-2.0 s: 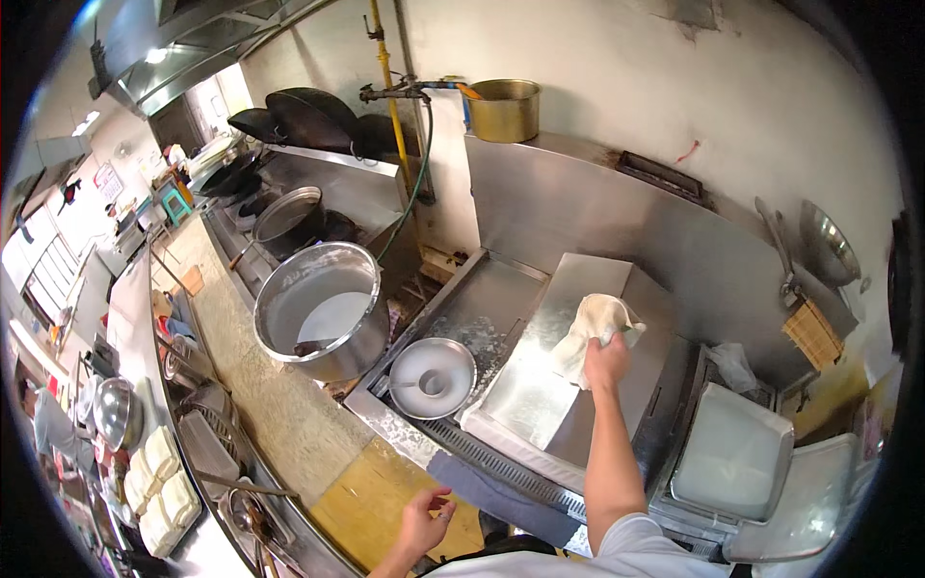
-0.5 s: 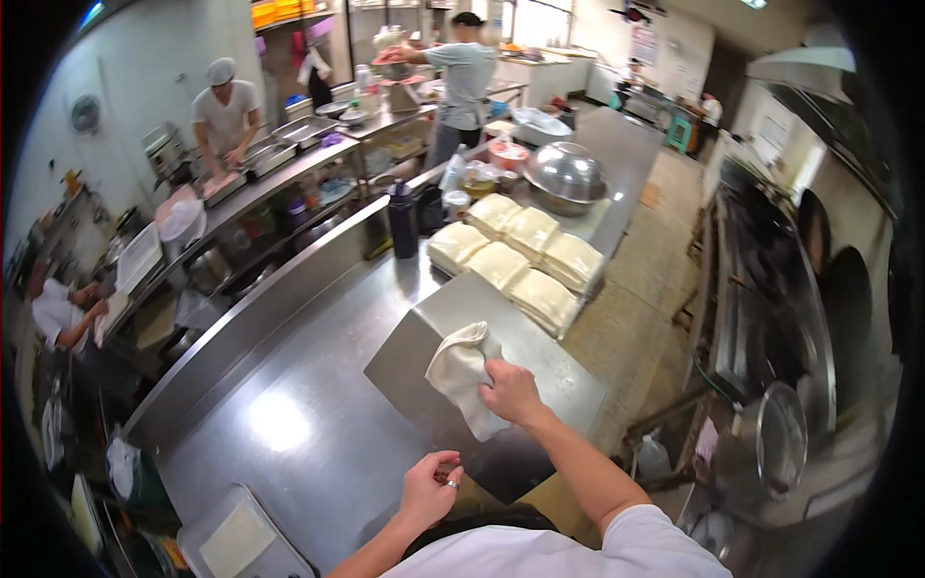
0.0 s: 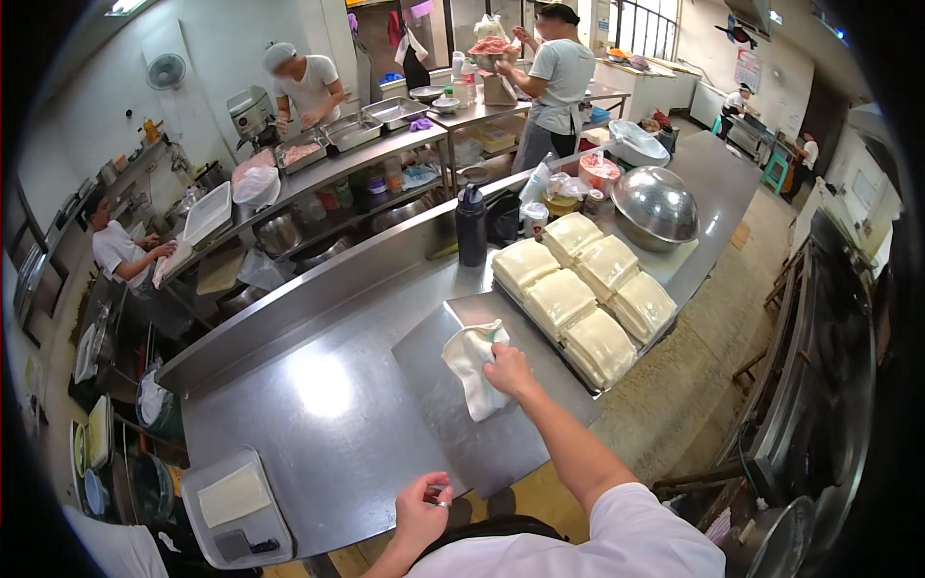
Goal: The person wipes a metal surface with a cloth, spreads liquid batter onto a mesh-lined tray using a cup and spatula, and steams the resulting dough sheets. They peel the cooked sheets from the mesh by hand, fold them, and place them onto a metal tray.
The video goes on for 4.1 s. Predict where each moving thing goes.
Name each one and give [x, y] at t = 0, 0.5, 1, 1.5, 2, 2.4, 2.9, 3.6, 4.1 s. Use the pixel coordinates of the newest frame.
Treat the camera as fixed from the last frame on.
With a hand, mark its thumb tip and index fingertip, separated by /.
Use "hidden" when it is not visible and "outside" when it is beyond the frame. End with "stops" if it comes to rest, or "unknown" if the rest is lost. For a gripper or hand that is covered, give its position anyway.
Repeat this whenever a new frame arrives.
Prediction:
left hand: [449, 491]/[444, 478] [471, 473]/[472, 459] [521, 566]/[537, 554] outside unknown
right hand: [489, 363]/[495, 357] [512, 389]/[525, 381] outside/[540, 577] outside unknown

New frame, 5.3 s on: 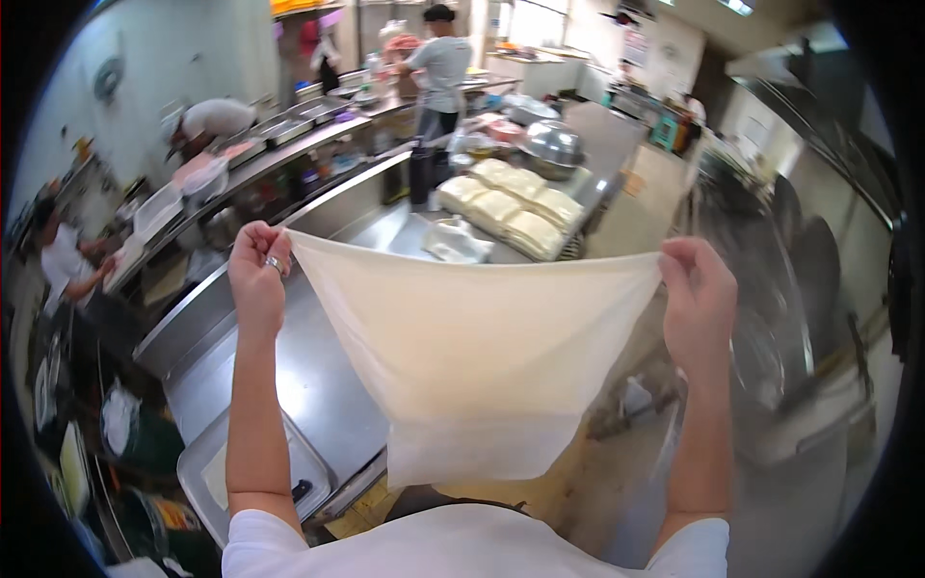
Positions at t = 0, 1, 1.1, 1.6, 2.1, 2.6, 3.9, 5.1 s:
white steaming cloth with cooked rice sheet: [474, 354] [305, 269] [316, 303] [340, 332] [345, 346] [345, 339] [348, 351] [384, 374]
left hand: [282, 234]/[274, 232] [210, 317]/[198, 322] [253, 393]/[243, 391] [329, 353]/[321, 346] [317, 315]/[301, 304] [267, 324]/[257, 315] [283, 363]/[280, 358] [489, 439]/[500, 428]
right hand: [671, 259]/[671, 251] [403, 222]/[403, 225] [426, 288]/[425, 291] [380, 305]/[379, 299] [314, 303]/[323, 294] [353, 261]/[350, 247] [365, 312]/[355, 299] [510, 439]/[518, 428]

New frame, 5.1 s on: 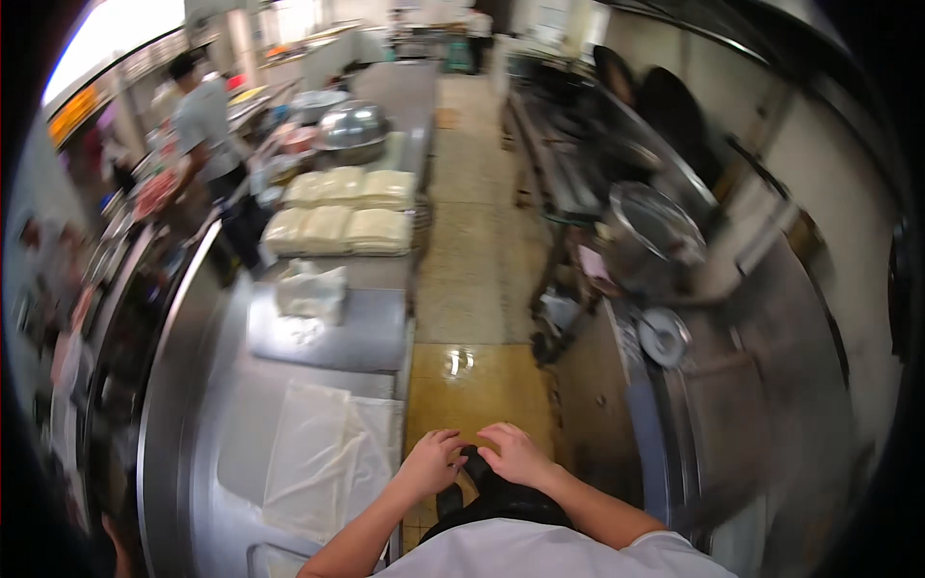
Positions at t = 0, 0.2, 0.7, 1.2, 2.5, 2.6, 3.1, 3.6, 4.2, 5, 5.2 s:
wet white steaming cloth: hidden [733, 561] [733, 561] [729, 560] [720, 565] [728, 566] [797, 550] [832, 482] [799, 378] [681, 438] [691, 438]
left hand: [464, 462]/[466, 445] [525, 484]/[531, 469] [660, 541]/[670, 533] [707, 537]/[712, 533] [743, 513]/[742, 512] [750, 510]/[750, 509] [822, 471]/[818, 473] [852, 366]/[851, 368] [796, 261]/[795, 265] [700, 367]/[700, 363] [715, 364]/[714, 361]
right hand: [482, 451]/[481, 436] [542, 481]/[545, 466] [681, 548]/[687, 542] outside outside outside unknown

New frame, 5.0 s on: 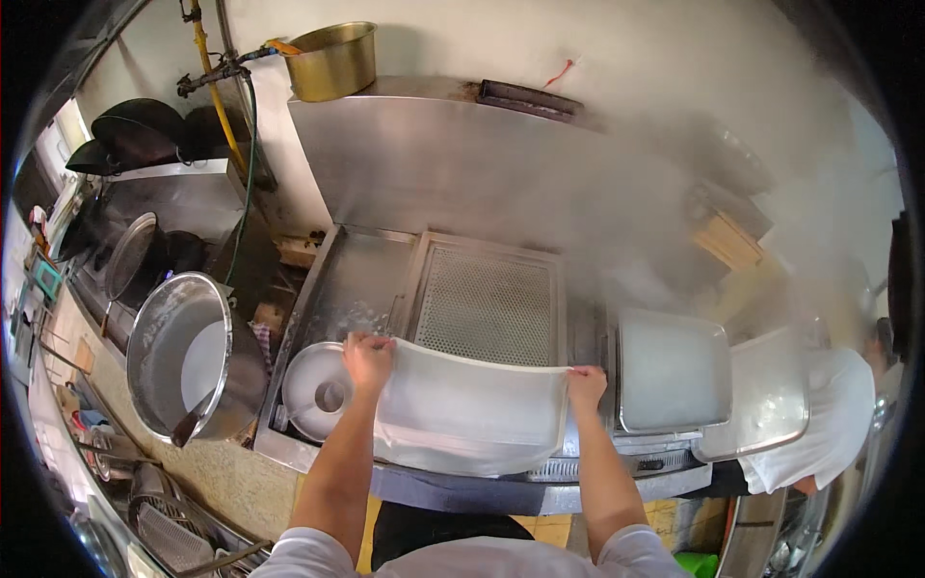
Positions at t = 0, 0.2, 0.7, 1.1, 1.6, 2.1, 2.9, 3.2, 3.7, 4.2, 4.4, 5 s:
wet white steaming cloth: [470, 409] [478, 387] [481, 361] [475, 356] [476, 357] [473, 353] [480, 358] [470, 355] stops
left hand: [388, 346]/[384, 343] [398, 313]/[394, 311] [410, 267]/[410, 265] [405, 263]/[401, 255] [410, 283]/[417, 267] [404, 283]/[419, 268] [404, 422]/[408, 405] [441, 421]/[442, 409] [430, 458]/[431, 444] [390, 456]/[390, 443] [387, 463]/[385, 448] [446, 475]/[443, 462]
right hand: [569, 370]/[574, 369] [572, 339]/[579, 340] [580, 301]/[583, 302] [546, 304]/[549, 301] [430, 284]/[433, 272] [393, 422]/[397, 423] [551, 428]/[551, 424] [565, 318]/[574, 309] [555, 347]/[575, 314] [491, 400]/[496, 391] [421, 402]/[417, 406] [552, 433]/[548, 428]

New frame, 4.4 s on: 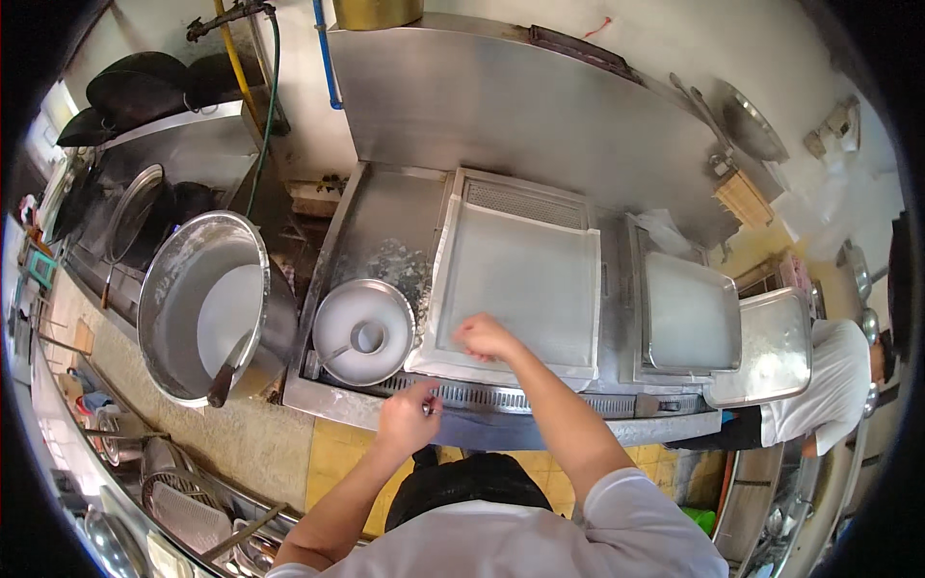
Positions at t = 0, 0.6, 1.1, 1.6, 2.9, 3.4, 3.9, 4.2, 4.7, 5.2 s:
long ladle with wooden handle: [228, 371] [228, 371] [228, 371] [202, 364] [230, 317] [229, 360] [235, 342] [224, 330] [236, 336] [181, 273]
left hand: [436, 401]/[434, 386] [497, 410]/[493, 397] [447, 412]/[445, 393] [210, 410]/[195, 395] [226, 394]/[218, 385] [227, 391]/[218, 383] [223, 394]/[214, 385] [248, 387]/[231, 368] [262, 331]/[261, 329] [191, 265]/[181, 263]
right hand: [461, 338]/[457, 343] [588, 368]/[582, 364] [504, 371]/[508, 367] [206, 373]/[188, 370] [273, 347]/[270, 323] [248, 361]/[264, 369] [279, 373]/[290, 381] [308, 402]/[304, 371] [369, 371]/[361, 353] [358, 340]/[359, 347]

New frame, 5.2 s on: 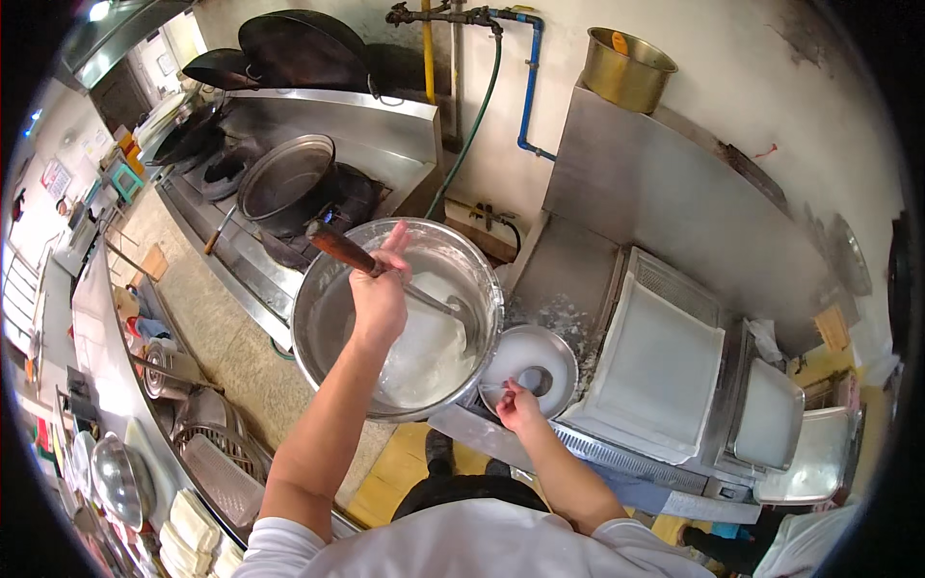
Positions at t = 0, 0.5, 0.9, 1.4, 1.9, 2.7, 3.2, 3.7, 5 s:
long ladle with wooden handle: [390, 275] [326, 290] [276, 336] [263, 372] [273, 377] [411, 414] stops
small metal measuring cup: [532, 381] [543, 291] [410, 288] [413, 302] [408, 314] [614, 353] [682, 372] [675, 381] [717, 350]
left hand: [401, 270]/[400, 266] [340, 287]/[335, 283] [319, 338]/[311, 338] [313, 370]/[309, 371] [319, 374]/[301, 357] [557, 451]/[555, 444] [602, 452]/[603, 445] [600, 452]/[602, 448] [641, 404]/[627, 368]
right hand: [509, 378]/[509, 385] [523, 334]/[523, 345] [437, 296]/[437, 296] [426, 312]/[433, 309] [439, 326]/[443, 333] [637, 384]/[630, 388] [680, 394]/[681, 402] [675, 402]/[676, 406] [706, 394]/[714, 367]

